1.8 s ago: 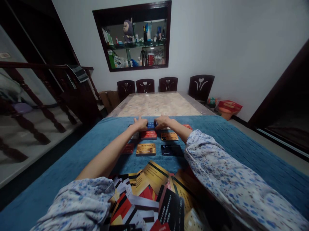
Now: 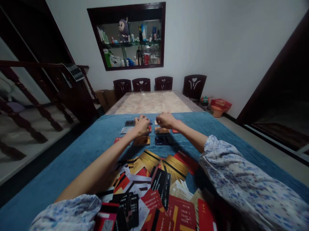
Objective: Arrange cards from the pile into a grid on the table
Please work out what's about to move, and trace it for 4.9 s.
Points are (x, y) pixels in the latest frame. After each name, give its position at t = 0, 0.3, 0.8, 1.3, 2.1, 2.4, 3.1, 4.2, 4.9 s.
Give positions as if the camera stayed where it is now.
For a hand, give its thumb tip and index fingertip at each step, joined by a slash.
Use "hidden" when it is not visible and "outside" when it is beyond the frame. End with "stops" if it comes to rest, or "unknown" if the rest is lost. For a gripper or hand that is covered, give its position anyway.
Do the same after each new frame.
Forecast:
gold card with black stripe: (174, 167) (174, 167) (174, 167) (174, 168) (173, 168) (174, 166) (173, 151) (171, 147) (168, 145)
left hand: (148, 129)/(150, 127) (150, 135)/(155, 133) (159, 150)/(165, 148) (165, 163)/(169, 163) (165, 166)/(171, 165) (166, 165)/(172, 166) (162, 150)/(169, 149) (159, 153)/(166, 144) (157, 153)/(164, 141)
right hand: (160, 122)/(158, 124) (166, 126)/(164, 128) (176, 143)/(175, 144) (180, 161)/(179, 160) (180, 176)/(179, 166) (181, 170)/(181, 167) (181, 150)/(175, 147) (177, 154)/(173, 142) (177, 151)/(172, 141)

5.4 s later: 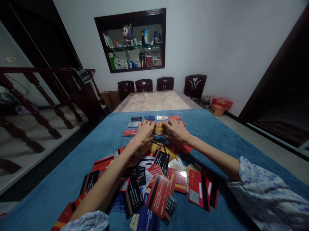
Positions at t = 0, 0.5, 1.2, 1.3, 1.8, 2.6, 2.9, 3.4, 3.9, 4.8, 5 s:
gold card with black stripe: (160, 129) (150, 128) (146, 131) stops
left hand: (152, 135)/(156, 127) (144, 133)/(146, 128) (140, 136)/(143, 135) (140, 135)/(143, 135) (139, 136)/(142, 136) (139, 136)/(143, 135) (139, 135)/(142, 134) (145, 133)/(150, 130) (158, 136)/(162, 134) (176, 150)/(178, 148) (176, 150)/(179, 149)
right hand: (165, 134)/(163, 126) (155, 133)/(155, 128) (152, 135)/(152, 133) (152, 135)/(152, 133) (153, 136)/(152, 133) (153, 136)/(151, 134) (153, 136)/(152, 132) (162, 131)/(161, 127) (178, 139)/(176, 137) (183, 154)/(187, 148) (184, 154)/(185, 148)

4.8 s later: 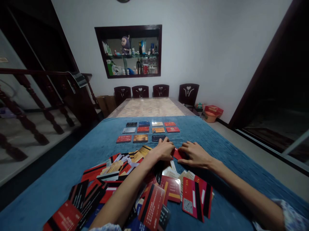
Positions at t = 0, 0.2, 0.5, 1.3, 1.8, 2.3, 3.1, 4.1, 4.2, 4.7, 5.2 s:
red card with gold emblem: (178, 154) (178, 154) (178, 153) (179, 147) (179, 145) (181, 143) (181, 144) (180, 147) (180, 147) (180, 146) (180, 140)
left hand: (171, 157)/(172, 155) (171, 157)/(174, 155) (169, 155)/(173, 156) (168, 148)/(173, 150) (169, 147)/(173, 149) (171, 148)/(176, 149) (177, 146)/(180, 145) (169, 147)/(174, 143) (169, 147)/(173, 144) (169, 146)/(174, 142) (171, 143)/(174, 137)
right hand: (177, 162)/(181, 155) (178, 161)/(180, 155) (182, 157)/(183, 157) (186, 150)/(183, 151) (187, 147)/(185, 149) (188, 143)/(185, 144) (184, 144)/(181, 144) (186, 151)/(181, 142) (186, 151)/(181, 142) (187, 152)/(181, 141) (185, 145)/(181, 136)

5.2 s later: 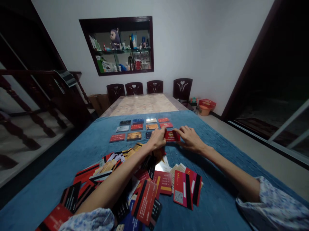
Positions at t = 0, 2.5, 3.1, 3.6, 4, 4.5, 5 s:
red card with gold emblem: (172, 136) (166, 124) stops
red VIP card with black stripe: (196, 188) (196, 188) (196, 188) (196, 188) (196, 188) (197, 185) (187, 160)
pink-red card with QR code: (183, 189) (183, 189) (183, 189) (183, 189) (183, 189) (182, 188) (177, 164)
left hand: (163, 139)/(167, 133) (163, 129)/(163, 125) (162, 134)/(163, 128) (171, 149)/(171, 145) (185, 175)/(181, 165) (187, 181)/(183, 168) (178, 159)/(176, 151)
right hand: (178, 140)/(173, 131) (172, 128)/(169, 125) (176, 128)/(172, 125) (181, 141)/(179, 142) (184, 144)/(182, 147) stops

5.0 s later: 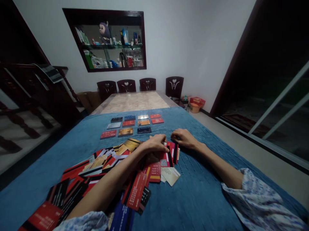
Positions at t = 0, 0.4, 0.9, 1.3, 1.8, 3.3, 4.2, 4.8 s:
red VIP card with black stripe: (175, 152) (169, 145) (169, 145) (166, 143) (165, 143) (163, 138) (163, 135) (164, 133)
pink-red card with QR code: (167, 156) (165, 149) (168, 148) (167, 146) stops
left hand: (168, 151)/(165, 144) (165, 143)/(164, 138) (169, 146)/(163, 145) (167, 150)/(163, 150) (163, 150)/(159, 149) (154, 139)/(159, 140) (154, 137)/(160, 135) (155, 134)/(160, 130)
right hand: (174, 138)/(171, 140) (171, 139)/(168, 139) (169, 142)/(165, 142) (171, 143)/(170, 143) (169, 145)/(165, 142) (171, 138)/(164, 135) (169, 137)/(164, 131) (171, 135)/(166, 130)

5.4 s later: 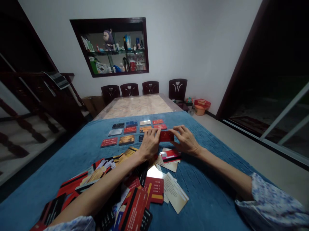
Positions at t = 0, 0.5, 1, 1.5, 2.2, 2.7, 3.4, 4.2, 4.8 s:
red VIP card with black stripe: (167, 136) (163, 129) (160, 122) (159, 119) (158, 121) stops
left hand: (156, 140)/(161, 130) (156, 135)/(158, 128) (154, 127)/(156, 123) (155, 123)/(156, 121) (154, 124)/(155, 124) (154, 125)/(155, 124) (155, 122)/(156, 122) (156, 133)/(159, 135) (159, 148)/(162, 151)
right hand: (171, 139)/(168, 131) (169, 133)/(165, 126) (167, 125)/(163, 121) (165, 122)/(163, 121) (165, 123)/(162, 123) (164, 123)/(161, 122) (164, 121)/(162, 120) (168, 130)/(165, 132) (174, 146)/(171, 148)

